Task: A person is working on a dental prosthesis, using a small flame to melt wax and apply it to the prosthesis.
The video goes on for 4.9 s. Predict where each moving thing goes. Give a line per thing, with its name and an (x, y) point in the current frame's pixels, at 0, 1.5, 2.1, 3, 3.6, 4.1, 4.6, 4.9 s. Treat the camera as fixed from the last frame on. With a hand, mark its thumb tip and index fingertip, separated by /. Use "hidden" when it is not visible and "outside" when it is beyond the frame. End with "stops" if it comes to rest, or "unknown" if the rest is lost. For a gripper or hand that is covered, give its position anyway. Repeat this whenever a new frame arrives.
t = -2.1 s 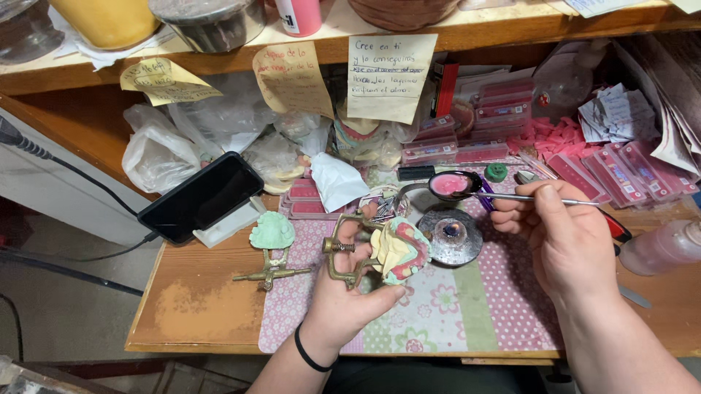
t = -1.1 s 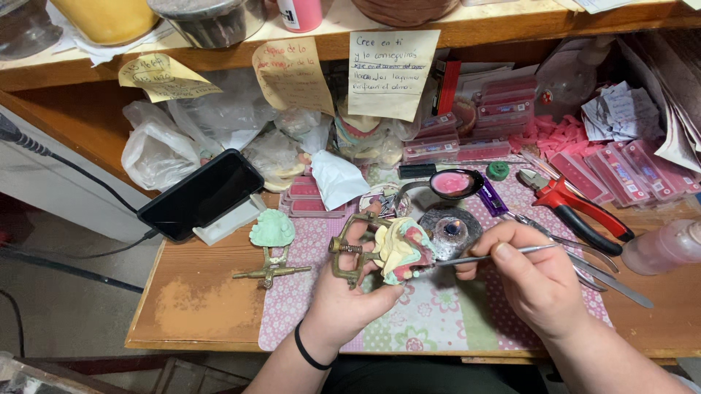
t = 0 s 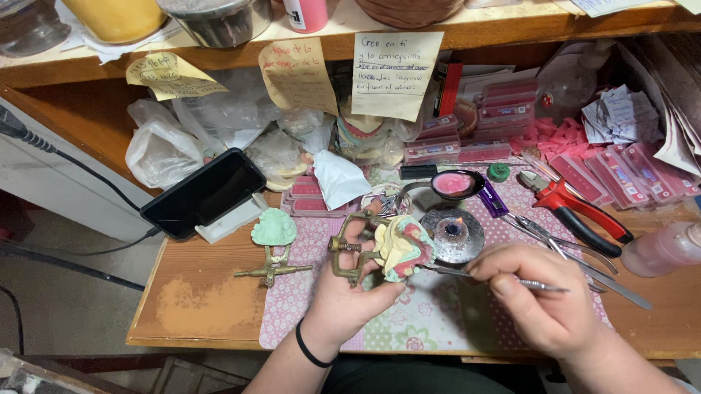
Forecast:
slim metal wax spatula: (495, 279) (512, 231) (523, 204) (473, 292) (536, 205) (523, 224) (489, 290) (494, 280)
left hand: (403, 285)/(378, 210) (397, 278)/(363, 212) (402, 285)/(377, 235) (401, 288)/(374, 237) (399, 285)/(373, 229) (399, 286)/(378, 228) stops
right hand: (500, 277)/(480, 278) (529, 219)/(507, 226) (539, 190)/(519, 195) (484, 301)/(464, 288) (552, 192)/(527, 197) (544, 215)/(517, 217) (494, 298)/(473, 285) (503, 285)/(484, 280)

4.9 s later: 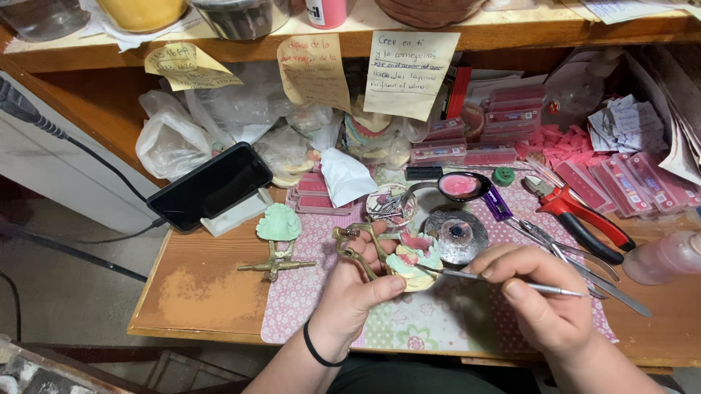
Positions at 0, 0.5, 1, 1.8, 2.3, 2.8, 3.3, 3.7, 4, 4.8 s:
brass articulator with dental cast and pink wax prosthesis: (392, 256) (393, 258) (393, 259) (394, 258) (395, 258) (398, 261) (399, 280) (394, 279) stops
slim metal wax spatula: (502, 281) (507, 275) (503, 279) (480, 321) (517, 297) (570, 222) (523, 258) (528, 265) stops
left hand: (400, 282)/(387, 226) (402, 285)/(391, 229) (401, 286)/(391, 227) (401, 286)/(391, 227) (398, 282)/(391, 223) (406, 293)/(388, 224) (418, 320)/(403, 254) (390, 311)/(379, 263) (378, 297)/(361, 237) (376, 297)/(363, 234)
right hand: (510, 286)/(491, 281) (516, 280)/(498, 275) (515, 283)/(495, 281) (481, 338)/(455, 308) (517, 307)/(486, 289) (560, 212)/(538, 210) (530, 271)/(523, 262) (550, 264)/(539, 254) (574, 261)/(567, 249) (550, 242)/(550, 236)

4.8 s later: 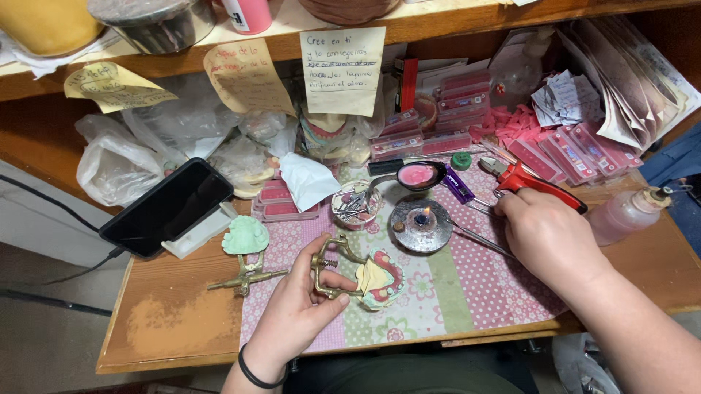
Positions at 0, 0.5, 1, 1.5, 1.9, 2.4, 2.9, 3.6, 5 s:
thin double-ended metal carver: (486, 208) (478, 208) (535, 225) (502, 266) (449, 308) (436, 361) (443, 360) (436, 393) (460, 223)
left hand: (347, 298)/(329, 237) (340, 295)/(318, 234) (343, 294)/(322, 237) (339, 304)/(305, 248) (375, 312)/(369, 294) (378, 311)/(378, 292) (381, 313)/(381, 292) (379, 310)/(383, 293) (384, 292)/(375, 293)
right hand: (507, 220)/(508, 215) (508, 225)/(498, 204) (527, 225)/(528, 224) (464, 279)/(468, 273) (420, 309)/(431, 307) (403, 337)/(415, 336) (404, 328)/(411, 332) (398, 337)/(405, 335) (501, 236)/(498, 232)

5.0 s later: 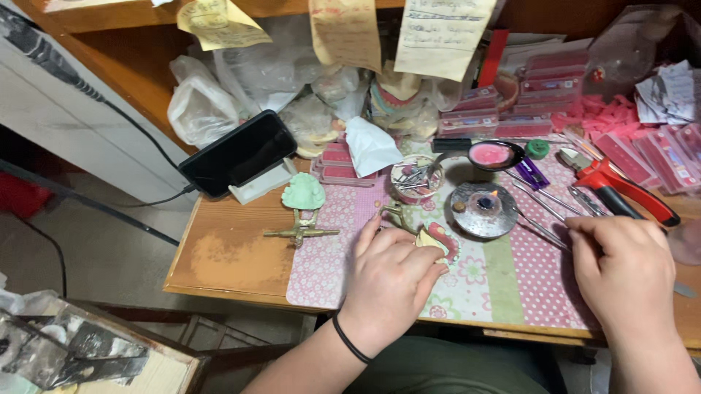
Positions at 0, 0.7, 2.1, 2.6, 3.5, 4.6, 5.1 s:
slim metal wax spatula: (545, 233) (549, 225) (569, 225) (552, 271) (521, 294) (517, 304) (512, 304)
thin double-ended metal carver: (544, 205) (569, 210) stops
left hand: (444, 264)/(434, 263) (362, 209)/(350, 219) (432, 275)/(425, 253) (446, 280)/(443, 256) stops
right hand: (576, 232)/(573, 227) (564, 245)/(570, 248) (542, 235)/(525, 222) (504, 289)/(497, 265) (485, 304)/(472, 296) (482, 304)/(471, 295) (475, 305)/(465, 294)

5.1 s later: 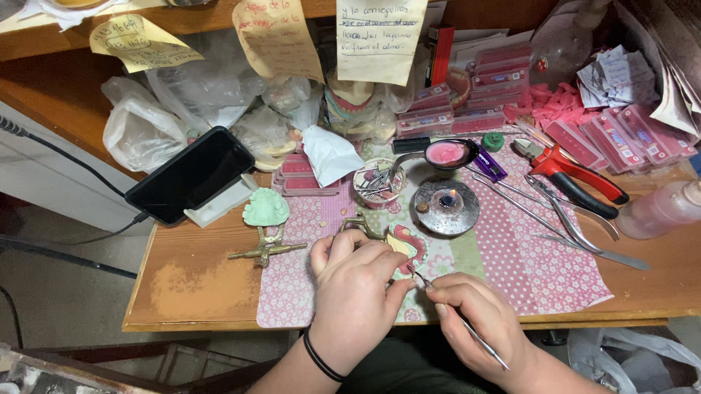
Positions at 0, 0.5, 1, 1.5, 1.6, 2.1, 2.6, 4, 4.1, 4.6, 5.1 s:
brass articulator with dental cast and pink wax prosthesis: (394, 243) (393, 242) (392, 241) (391, 243) (391, 243) (394, 245) (398, 240) (388, 256) (388, 256) (386, 259) (389, 243)
slim metal wax spatula: (460, 317) (456, 317) (444, 318) (437, 310) (437, 310) (470, 320) (492, 317) (509, 221) (506, 221) (528, 229) (528, 229)
plastic alcohol torch bottle with pink liquid: (659, 211) (659, 211) (659, 211) (659, 211) (659, 211) (659, 211) (659, 211) (659, 211) (659, 211) (659, 211) (623, 228)
left hand: (415, 280)/(406, 266) (412, 282)/(403, 266) (411, 281)/(403, 263) (409, 281)/(399, 266) (409, 282)/(403, 260) (418, 286)/(398, 258) (421, 264)/(407, 264) (425, 165)/(393, 167) (400, 218)/(365, 206) (366, 297)/(355, 255) (384, 288)/(345, 252)
right hand: (442, 306)/(432, 297) (439, 305)/(431, 294) (427, 309)/(421, 297) (428, 313)/(423, 298) (428, 315)/(422, 298) (452, 314)/(438, 306) (476, 313)/(460, 304) (517, 229)/(511, 216) (518, 231)/(507, 220) (648, 221)/(693, 263) (586, 242)/(662, 223)

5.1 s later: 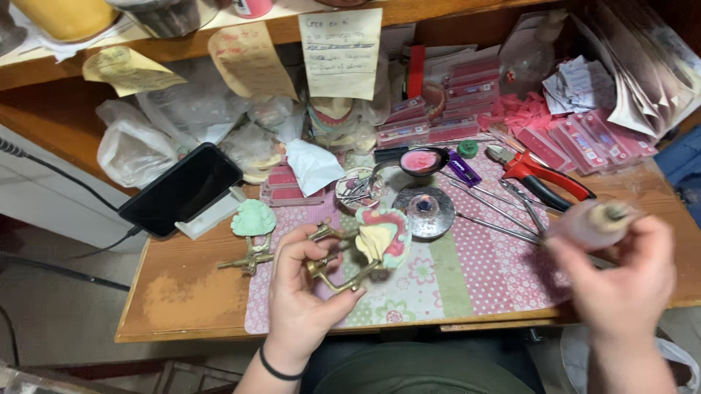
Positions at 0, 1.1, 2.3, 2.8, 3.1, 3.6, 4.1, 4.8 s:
brass articulator with dental cast and pink wax prosthesis: (364, 247) (366, 246) (369, 267) stops
flat steel wax knife: (570, 252) (570, 252) (570, 252) (549, 252) (581, 257) (430, 279) (422, 281) (418, 273)
plastic alcohol torch bottle with pink liquid: (589, 227) (455, 272) (644, 213) stops
left hand: (362, 290)/(323, 257) (365, 289)/(326, 257) (367, 304)/(340, 272) (376, 295)/(343, 263) (376, 292)/(345, 263) (377, 295)/(347, 269) stops
right hand: (553, 240)/(619, 220) (435, 290)/(461, 253) (643, 230)/(663, 240) (579, 277)/(577, 259) (600, 282)/(593, 270) (450, 294)/(443, 288) (441, 293)/(437, 292) (437, 293)/(434, 283)

